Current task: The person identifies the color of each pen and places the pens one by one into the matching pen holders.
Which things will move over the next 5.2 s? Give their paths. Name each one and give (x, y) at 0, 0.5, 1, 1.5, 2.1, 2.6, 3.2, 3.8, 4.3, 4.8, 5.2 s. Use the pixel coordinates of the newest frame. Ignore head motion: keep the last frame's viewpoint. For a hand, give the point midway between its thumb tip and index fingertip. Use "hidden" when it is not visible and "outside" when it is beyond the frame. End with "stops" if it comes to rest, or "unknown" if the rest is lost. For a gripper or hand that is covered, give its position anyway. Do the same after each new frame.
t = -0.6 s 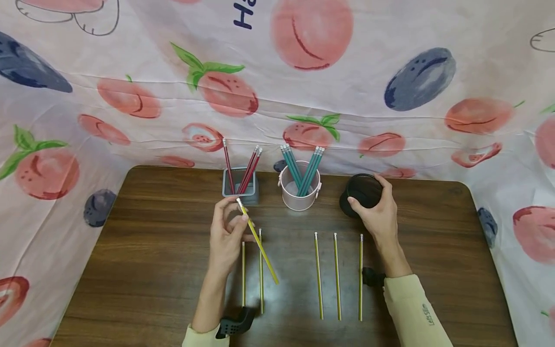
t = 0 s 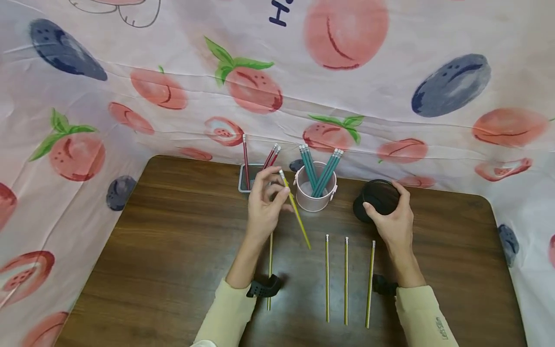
yellow pencil: (296, 209) (317, 204) (332, 186) (343, 175) (364, 165) (368, 169) (370, 188) stops
left hand: (275, 180) (298, 174) (314, 154) (326, 143) (346, 132) (353, 137) (351, 146) (335, 152) (330, 151) (309, 163) (302, 168)

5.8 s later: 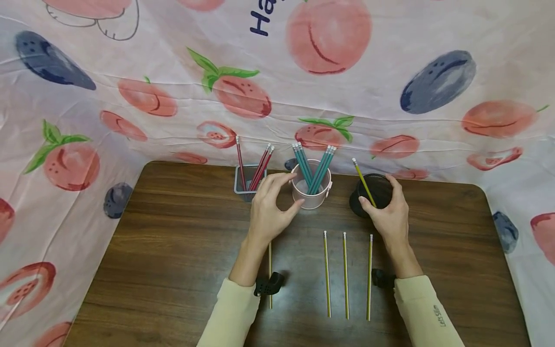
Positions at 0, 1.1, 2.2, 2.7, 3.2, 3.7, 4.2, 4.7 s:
yellow pencil: (252, 249) (252, 249) (252, 249) (245, 277) (251, 273) (273, 250) (287, 242) (315, 224)
left hand: (290, 187) (271, 219) (250, 240) (246, 238) (250, 235) (265, 214) (282, 206) (310, 190)

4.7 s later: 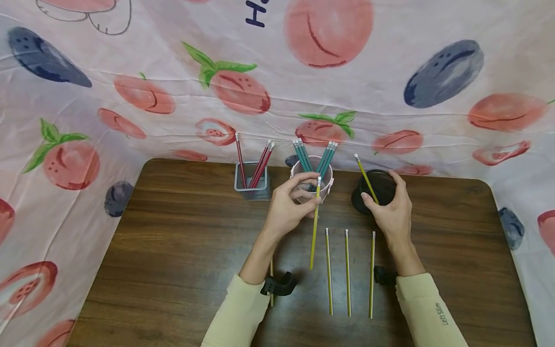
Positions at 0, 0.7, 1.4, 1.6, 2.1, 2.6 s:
yellow pencil: (316, 223) (345, 195) (362, 174) (373, 161) (378, 154) (376, 174)
left hand: (310, 188) (341, 160) (359, 140) (369, 129) (374, 121) (376, 129)

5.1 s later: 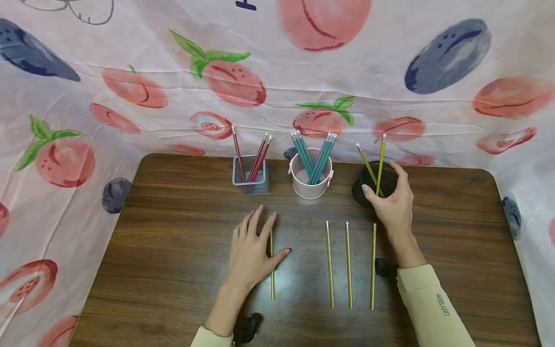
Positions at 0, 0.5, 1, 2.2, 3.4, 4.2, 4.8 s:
yellow pencil: (272, 260) (272, 260) (269, 258) (276, 243) (324, 201) (351, 174) (372, 150)
left hand: (273, 231) (271, 232) (261, 232) (269, 222) (317, 180) (343, 154) (363, 134)

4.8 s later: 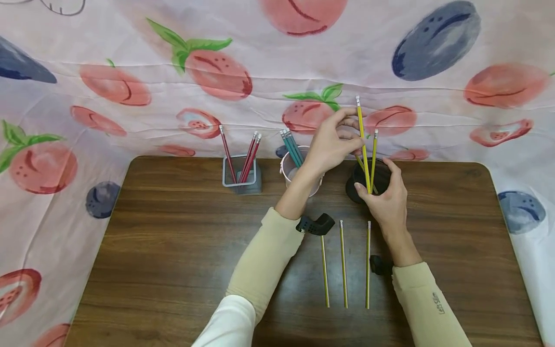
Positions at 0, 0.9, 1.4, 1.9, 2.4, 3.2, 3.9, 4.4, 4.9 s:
yellow pencil: (363, 145) (361, 167) stops
left hand: (354, 128) (364, 127) (359, 133) (352, 156) (347, 164) (355, 171) (363, 176) stops
right hand: (359, 170) (359, 171) (360, 171) (373, 179) (371, 187) (370, 203) (361, 220) (362, 229) (360, 229)

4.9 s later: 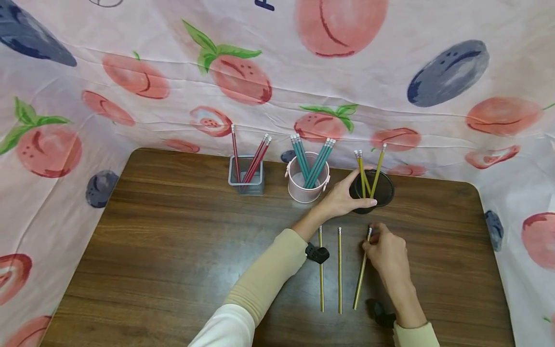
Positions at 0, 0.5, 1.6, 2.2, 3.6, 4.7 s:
yellow pencil: (362, 268) (372, 258) (397, 201) (400, 186) (384, 171) (384, 171)
right hand: (358, 234) (371, 223) (409, 171) (416, 156) (411, 156) (373, 208)

